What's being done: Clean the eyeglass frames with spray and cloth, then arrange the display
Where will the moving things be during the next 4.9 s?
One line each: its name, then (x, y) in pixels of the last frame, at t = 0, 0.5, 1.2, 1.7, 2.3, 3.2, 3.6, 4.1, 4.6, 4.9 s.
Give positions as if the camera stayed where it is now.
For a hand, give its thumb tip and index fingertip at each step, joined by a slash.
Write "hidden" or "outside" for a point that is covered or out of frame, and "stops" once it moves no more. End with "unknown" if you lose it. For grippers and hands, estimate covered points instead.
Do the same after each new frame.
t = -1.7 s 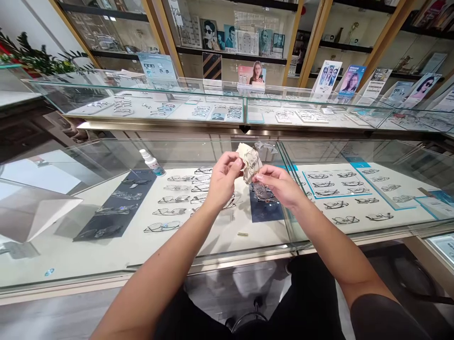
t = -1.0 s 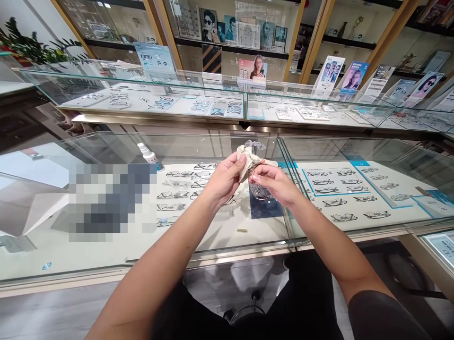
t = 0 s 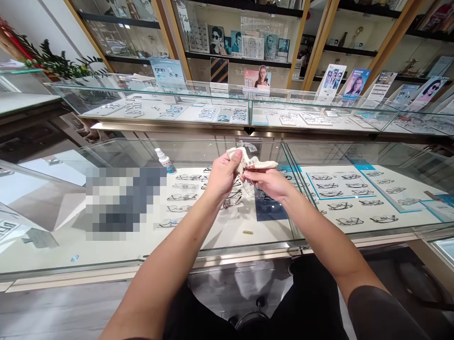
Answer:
cream cleaning cloth with red print: (248, 163) (248, 158) (250, 157) (251, 158) (252, 157) (262, 174) (260, 174) (249, 172) (237, 165) (250, 167)
thin metal eyeglasses with plastic sleeve: (248, 178) (252, 181) (254, 176) (252, 177) (252, 178) (265, 152) (261, 152) (250, 141) (239, 131) (247, 133)
left hand: (243, 150)/(243, 161) (254, 162)/(250, 159) (255, 163)/(253, 161) (250, 158)/(251, 161) (239, 145)/(248, 152) (265, 169)/(265, 174) (266, 167)/(265, 168) (240, 147)/(243, 162) (232, 139)/(235, 154) (245, 152)/(246, 157)
right hand: (242, 174)/(243, 171) (251, 170)/(251, 170) (253, 168)/(254, 168) (251, 171)/(252, 169) (253, 168)/(251, 171) (266, 156)/(265, 158) (261, 158)/(260, 162) (258, 165)/(258, 156) (268, 163)/(270, 151) (265, 167)/(267, 154)

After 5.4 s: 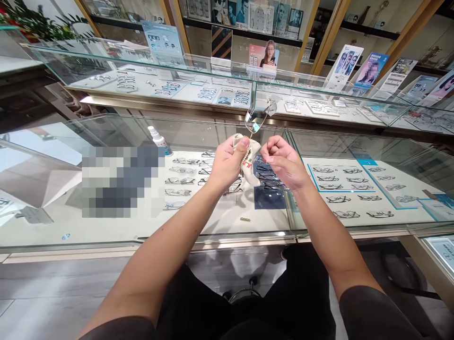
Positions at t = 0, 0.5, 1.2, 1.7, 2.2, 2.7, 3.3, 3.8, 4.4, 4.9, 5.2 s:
cream cleaning cloth with red print: (248, 161) (251, 162) (258, 169) (250, 151) (226, 164) (231, 182) (252, 169) (256, 172) (252, 174) (257, 172) (255, 171)
thin metal eyeglasses with plastic sleeve: (256, 122) (262, 128) (267, 137) (292, 130) (258, 155) (248, 162) (256, 151) (255, 152) (260, 150) (264, 146) (264, 147)
left hand: (248, 136)/(246, 150) (262, 146)/(253, 155) (267, 155)/(261, 161) (244, 134)/(249, 147) (238, 147)/(236, 161) (242, 169)/(231, 168) (264, 165)/(254, 166) (265, 168)/(258, 167) (264, 157)/(254, 166) stops
right hand: (265, 158)/(270, 148) (266, 153)/(270, 148) (265, 145)/(262, 146) (288, 133)/(282, 133) (257, 159)/(253, 162) (250, 165)/(248, 174) (258, 151)/(256, 153) (258, 152)/(256, 154) (262, 149)/(261, 152) (266, 145)/(266, 150) (266, 144)/(268, 150)

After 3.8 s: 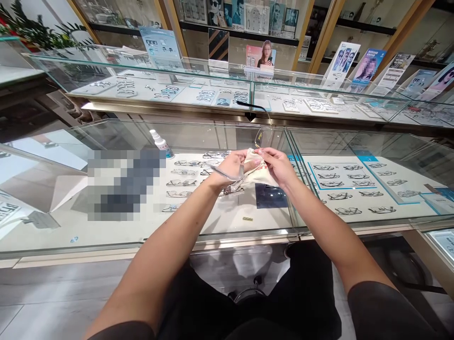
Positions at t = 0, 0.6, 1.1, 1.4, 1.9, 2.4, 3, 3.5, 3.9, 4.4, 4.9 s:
thin metal eyeglasses with plastic sleeve: (255, 151) (260, 149) (264, 145) (264, 145) (265, 145) (261, 149) (259, 151) (259, 151) (261, 149) stops
left hand: (266, 166)/(259, 165) (264, 155)/(255, 165) (266, 159)/(254, 166) (265, 158)/(255, 165) (264, 160)/(256, 162) (263, 163)/(256, 165) (264, 168)/(257, 168) (265, 165)/(254, 168) (266, 169)/(254, 169) (265, 167)/(249, 168) (268, 172)/(258, 170)
right hand: (258, 151)/(257, 153) (262, 147)/(261, 151) (266, 144)/(266, 149) (266, 143)/(268, 148) (267, 141)/(270, 147) (261, 147)/(264, 152) (258, 150)/(262, 155) (259, 150)/(262, 157) (261, 147)/(264, 154) stops

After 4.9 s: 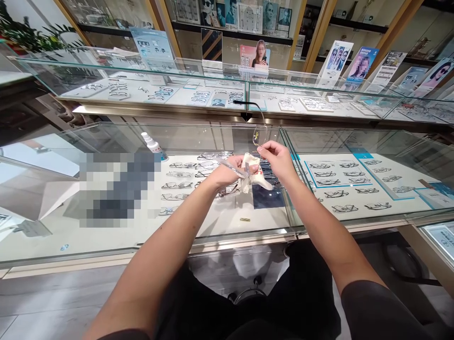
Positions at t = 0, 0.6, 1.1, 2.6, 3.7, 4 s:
cream cleaning cloth with red print: (253, 173) (252, 174) (250, 166) (250, 164) (244, 161) (248, 163)
left hand: (262, 173)/(252, 171) (263, 169)/(253, 171) (257, 165)/(250, 165) (256, 163)/(249, 162) (253, 162)/(245, 159) (256, 165)/(248, 164)

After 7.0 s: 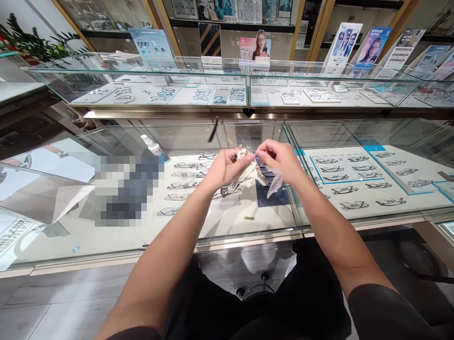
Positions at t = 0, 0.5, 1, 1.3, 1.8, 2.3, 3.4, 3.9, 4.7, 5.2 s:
cream cleaning cloth with red print: (248, 167) (245, 173) (246, 177) (246, 175) (247, 169) (252, 161) (258, 165) (257, 164) (244, 162) (243, 154)
thin metal eyeglasses with plastic sleeve: (247, 154) (242, 150) (241, 149) (240, 148) (254, 147) (264, 143) (254, 148) (254, 147) (264, 143) (252, 161)
left hand: (256, 156)/(243, 167) (250, 148)/(236, 166) (246, 146)/(236, 165) (248, 146)/(238, 164) (260, 159)/(250, 170) (254, 155)/(254, 157) (264, 161)/(262, 157) (263, 162)/(259, 159) (246, 144)/(246, 158) (244, 147)/(244, 152)
right hand: (256, 153)/(259, 159) (249, 153)/(254, 161) (247, 152)/(262, 166) (252, 149)/(263, 163) (258, 141)/(256, 148) (267, 137)/(265, 145) (256, 144)/(257, 152) (257, 145)/(256, 151) (266, 138)/(264, 143) (251, 158)/(253, 164)

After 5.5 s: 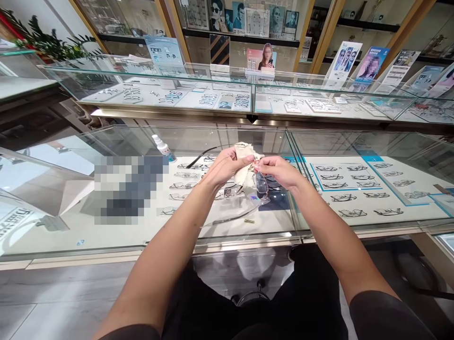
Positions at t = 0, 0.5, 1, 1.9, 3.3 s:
cream cleaning cloth with red print: (245, 160) (240, 158) (263, 170) (256, 177) (278, 209)
thin metal eyeglasses with plastic sleeve: (255, 168) (259, 160) (260, 153) (259, 153) (291, 141)
left hand: (256, 158)/(251, 158) (246, 143)/(243, 157) (268, 163)/(265, 169) (267, 159)/(260, 172) (273, 173)/(271, 159)
right hand: (253, 167)/(256, 173) (262, 158)/(262, 163) (263, 150)/(263, 156) (261, 151)/(262, 157) (297, 131)/(295, 139)

